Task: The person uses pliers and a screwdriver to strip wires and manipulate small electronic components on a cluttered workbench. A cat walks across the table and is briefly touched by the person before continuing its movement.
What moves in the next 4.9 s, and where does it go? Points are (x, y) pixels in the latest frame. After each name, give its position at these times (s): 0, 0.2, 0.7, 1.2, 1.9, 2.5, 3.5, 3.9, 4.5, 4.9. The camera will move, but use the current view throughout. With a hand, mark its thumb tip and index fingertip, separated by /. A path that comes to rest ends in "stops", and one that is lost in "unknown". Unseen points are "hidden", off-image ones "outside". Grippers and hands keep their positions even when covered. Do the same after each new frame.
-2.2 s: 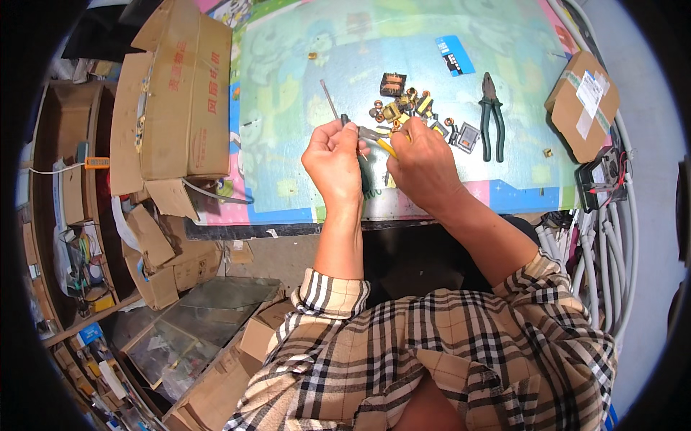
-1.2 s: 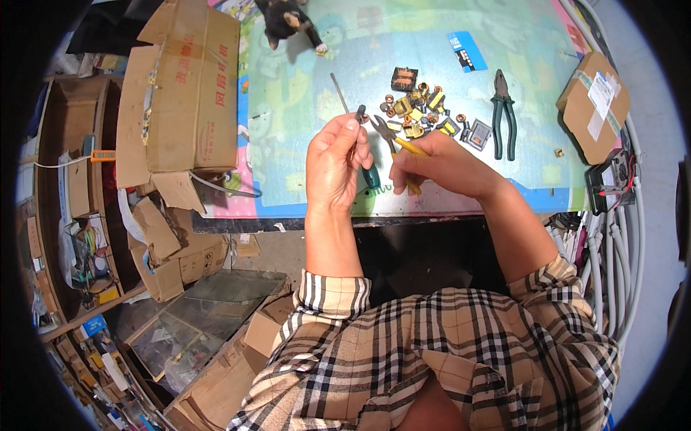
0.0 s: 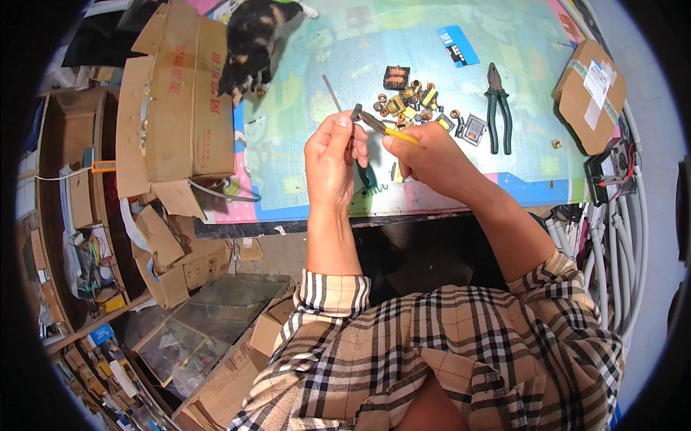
yellow-handled cutting pliers: (393, 134) (392, 138) (400, 137) (421, 118) (392, 146) (395, 137) (419, 137) stops
small black inductor core: (356, 112) (356, 113) (363, 115) (348, 118) (357, 117) (357, 115) (384, 105) (389, 105) (389, 111) (384, 109)
left hand: (348, 117)/(358, 116) (350, 117)/(358, 120) (361, 120)/(365, 124) (339, 124)/(353, 125) (351, 123)/(359, 121) (353, 121)/(359, 123) (375, 112)/(392, 109) (383, 115)/(393, 104) (384, 121)/(389, 109) (379, 121)/(382, 109)
right hand: (391, 142)/(405, 168) (388, 146)/(403, 172) (392, 144)/(410, 170) (413, 100)/(416, 126) (383, 154)/(396, 180) (389, 141)/(412, 167) (410, 141)/(415, 164) (410, 143)/(421, 169) (415, 140)/(427, 166) (413, 134)/(426, 162)

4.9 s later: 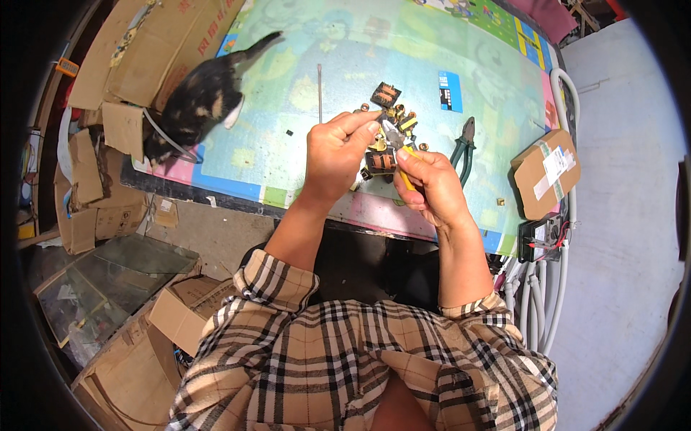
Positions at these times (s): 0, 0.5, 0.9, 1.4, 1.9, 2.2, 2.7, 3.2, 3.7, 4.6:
yellow-handled cutting pliers: (403, 155) (420, 135) (411, 127) (396, 129) hidden hidden hidden hidden (443, 135) (443, 135)
small black inductor core: (382, 117) (379, 121) hidden hidden hidden hidden hidden hidden (381, 148) (381, 146)
left hand: (374, 125)/(379, 116) (371, 124)/(387, 125) (384, 136)/(391, 127) (386, 138)/(383, 139) (415, 147)/(410, 146) (391, 142)/(386, 144) (382, 144)/(374, 136) (370, 151)/(362, 152) (370, 150)/(370, 156) (376, 154)/(374, 163)
right hand: (401, 149)/(402, 178) (417, 127)/(407, 152) (399, 139)/(402, 137) (406, 146)/(400, 134) (446, 130)/(450, 118) (415, 129)/(419, 109) (386, 142)/(389, 125) (378, 149)/(382, 146) (391, 149)/(393, 152) (390, 153)/(393, 154)

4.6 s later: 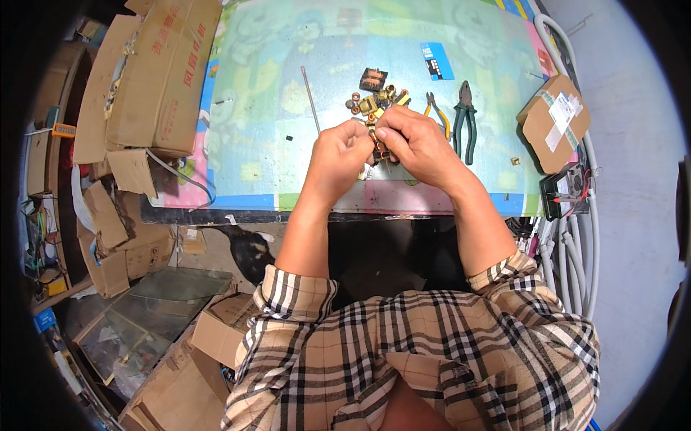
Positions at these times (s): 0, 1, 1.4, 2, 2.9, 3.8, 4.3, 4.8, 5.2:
small black inductor core: (371, 130) (380, 116) (376, 124) (378, 125) (384, 120) (391, 118) hidden hidden hidden
thin curly copper wire: hidden hidden hidden (403, 100) (387, 114) (392, 112) hidden hidden hidden
left hand: (369, 139)/(369, 148) (374, 119)/(378, 129) (376, 124)/(379, 134) (374, 131)/(382, 136) (380, 122)/(381, 125) (383, 119)/(381, 122) (397, 129)/(388, 129) (394, 139)/(392, 132) (410, 139)/(403, 137)
right hand: (381, 134)/(386, 135) (384, 114)/(382, 119) (385, 130)/(379, 119) (410, 93)/(397, 96) (390, 121)/(379, 114) (395, 110)/(394, 115) (395, 118)/(396, 123) (399, 116)/(394, 120) (404, 118)/(408, 126)

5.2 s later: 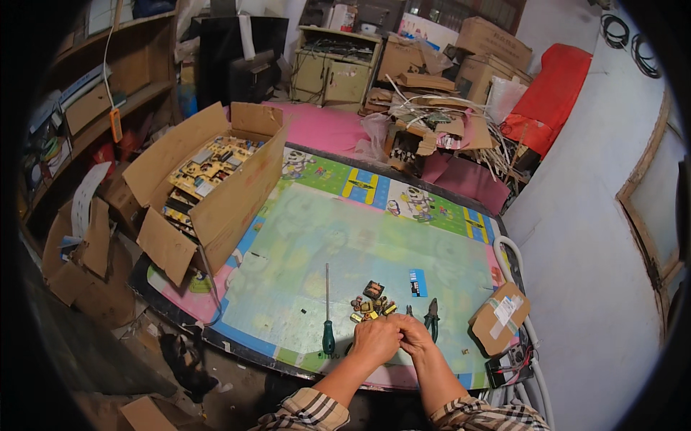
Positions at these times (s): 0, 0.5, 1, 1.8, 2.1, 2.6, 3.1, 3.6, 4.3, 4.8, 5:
small black inductor core: hidden hidden (387, 315) (393, 326) (396, 332) (398, 337) (391, 318) (392, 322) (393, 326) (386, 318) (385, 320)
thin curly copper wire: hidden hidden (394, 306) (407, 313) (414, 314) (431, 313) (409, 302) (421, 295) (423, 290) (418, 288) (413, 288)
left hand: (398, 328)/(393, 327) (395, 322)/(389, 328) (387, 319)/(382, 325) (391, 326)/(387, 333) (394, 331)/(389, 339) (397, 338)/(390, 344) (387, 319)/(386, 327) (391, 323)/(389, 331) (390, 325)/(387, 332) (386, 318)/(389, 327) (384, 321)/(386, 329)
right hand: (392, 316)/(393, 322) (398, 309)/(395, 312) (394, 302)/(393, 312) (411, 301)/(409, 313) (423, 300)/(420, 310) (440, 297)/(437, 304) (415, 297)/(403, 300) (406, 297)/(401, 309) (414, 296)/(407, 302) (399, 302)/(396, 313) (394, 306)/(395, 315)

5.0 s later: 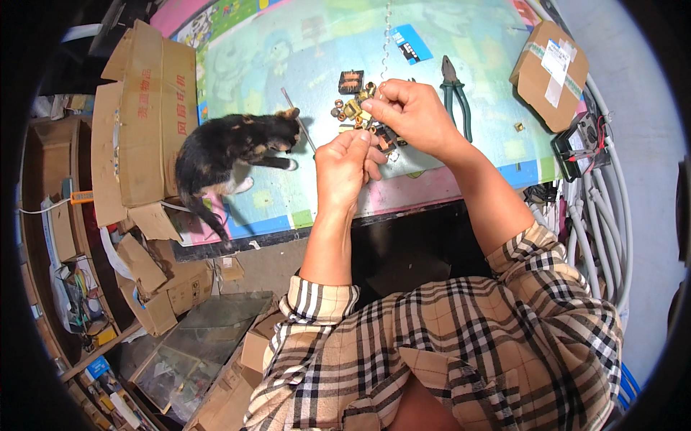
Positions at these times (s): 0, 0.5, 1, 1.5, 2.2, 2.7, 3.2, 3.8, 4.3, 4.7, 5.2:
small black inductor core: (368, 129) (354, 118) (355, 123) (357, 127) (371, 138) (375, 125) (379, 112) (391, 46) (353, 40) hidden hidden
thin curly copper wire: (384, 62) (408, 81) (395, 69) (427, 54) (384, 86) (332, 62) (331, 58) (335, 50) (384, 62) (413, 59) (403, 72)
left hand: (367, 132)/(378, 141) (352, 124)/(366, 133) (385, 150)/(383, 154) (360, 135)/(359, 146) (372, 140)/(382, 150) (352, 134)/(366, 144) (348, 133)/(361, 132) (347, 133)/(360, 136) (377, 140)/(389, 151) (374, 142)/(384, 151) (310, 121)/(324, 111)
right hand: (367, 105)/(381, 114) (374, 94)/(376, 107) (378, 102)/(392, 110) (382, 83)/(396, 101) (381, 87)/(382, 100) (386, 97)/(388, 112) (384, 113)/(376, 117) (414, 72)/(408, 61) (377, 93)/(376, 111) (415, 55)/(408, 74) (409, 59)/(396, 76)

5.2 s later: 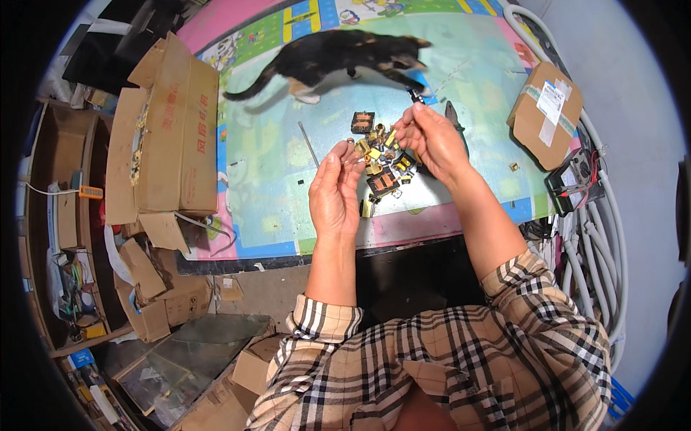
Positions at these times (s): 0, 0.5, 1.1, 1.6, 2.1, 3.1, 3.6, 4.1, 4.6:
thin curly copper wire: (410, 116) (394, 133) (416, 131) (411, 137) (376, 179) (371, 155) (377, 157) (378, 167) (383, 165)
left hand: (327, 155)/(340, 148) (315, 155)/(335, 161) (339, 160)/(354, 176) (323, 163)/(336, 179) (302, 167)/(310, 167) (367, 162)/(380, 169) (374, 164)/(372, 169) (370, 171)/(376, 182) (381, 173)/(383, 182)
right hand: (416, 105)/(404, 120) (440, 104)/(434, 119) (474, 99)/(479, 114) (471, 103)/(475, 113) (449, 95)/(430, 99) (382, 135)/(369, 148) (383, 145)/(384, 159) (379, 150)/(376, 161) (385, 145)/(385, 161)

